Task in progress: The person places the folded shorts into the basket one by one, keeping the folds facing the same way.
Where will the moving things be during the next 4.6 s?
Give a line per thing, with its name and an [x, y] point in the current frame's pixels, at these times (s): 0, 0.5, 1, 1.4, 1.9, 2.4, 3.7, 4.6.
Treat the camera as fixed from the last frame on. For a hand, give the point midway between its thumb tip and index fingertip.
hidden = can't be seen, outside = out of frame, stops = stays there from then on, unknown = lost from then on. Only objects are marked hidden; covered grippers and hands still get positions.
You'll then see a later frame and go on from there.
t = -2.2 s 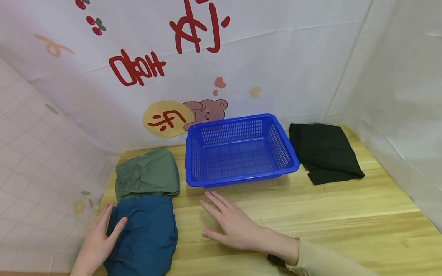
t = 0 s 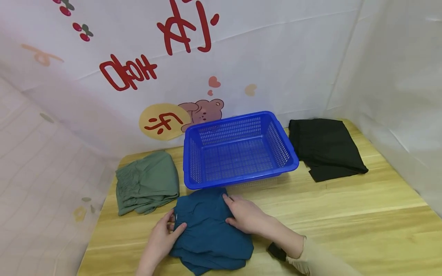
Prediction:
teal folded shorts: [209, 228] [241, 224] [250, 220] [253, 221] [252, 221] [251, 222] [244, 186] [235, 156]
left hand: [180, 218] [211, 213] [223, 206] [228, 207] [227, 206] [226, 207] [202, 187] [193, 158]
right hand: [225, 210] [260, 207] [269, 206] [265, 205] [263, 206] [263, 206] [273, 173] [260, 137]

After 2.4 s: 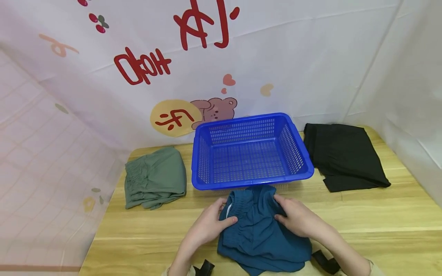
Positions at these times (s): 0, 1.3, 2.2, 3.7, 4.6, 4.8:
teal folded shorts: [260, 228] [256, 192] [250, 162] [244, 156] [242, 162] [242, 162]
left hand: [234, 211] [211, 189] [204, 159] [212, 150] [222, 166] [223, 167]
right hand: [273, 212] [286, 180] [276, 142] [258, 137] [262, 163] [262, 164]

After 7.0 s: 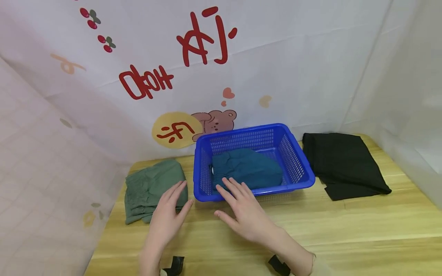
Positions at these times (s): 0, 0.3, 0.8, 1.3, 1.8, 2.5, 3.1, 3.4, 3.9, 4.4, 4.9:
green folded shorts: [154, 189] [154, 189] [154, 189] [154, 189] [154, 189] [156, 192] [156, 206] [157, 212] [162, 222] [169, 230] [189, 243]
left hand: [190, 192] [180, 191] [163, 196] [153, 197] [136, 198] [141, 206] [132, 211] [133, 212] [134, 216] [142, 223] [164, 235]
right hand: [216, 201] [201, 209] [179, 226] [173, 222] [171, 212] [172, 209] [176, 209] [180, 205] [184, 209] [188, 213] [206, 224]

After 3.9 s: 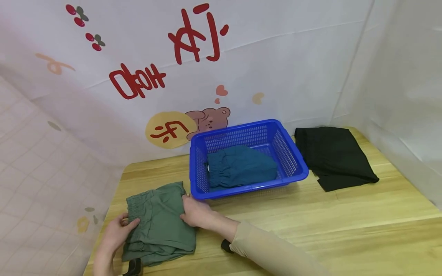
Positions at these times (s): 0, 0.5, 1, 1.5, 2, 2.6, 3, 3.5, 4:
green folded shorts: [159, 222] [166, 229] [188, 241] [215, 245] [243, 239] [261, 232] [261, 230] [261, 231] [265, 234]
left hand: [130, 218] [138, 224] [162, 235] [189, 236] [213, 226] [231, 221] [231, 216] [234, 220] [242, 226]
right hand: [181, 208] [185, 212] [204, 222] [230, 226] [258, 222] [277, 210] [276, 217] [276, 218] [275, 222]

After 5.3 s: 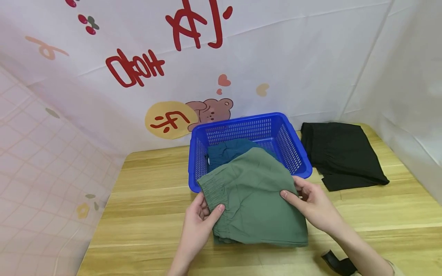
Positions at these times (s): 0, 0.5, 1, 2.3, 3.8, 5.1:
green folded shorts: [256, 199] [254, 190] [237, 146] [237, 145] [241, 157] [240, 158]
left hand: [222, 199] [218, 192] [197, 148] [203, 136] [214, 156] [251, 162]
right hand: [282, 189] [281, 177] [265, 131] [253, 129] [262, 156] [283, 163]

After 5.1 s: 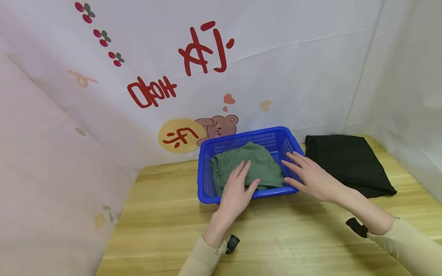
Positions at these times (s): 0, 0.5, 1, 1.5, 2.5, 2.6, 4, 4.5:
black folded shorts: [349, 164] [349, 164] [349, 164] [349, 164] [331, 167] [331, 169] [351, 207] [352, 218]
left hand: [255, 170] [280, 179] [309, 189] [341, 201] [331, 181] [331, 181] unknown
right hand: [285, 171] [301, 175] [333, 174] [360, 168] [368, 175] [369, 177] [382, 192] [378, 199]

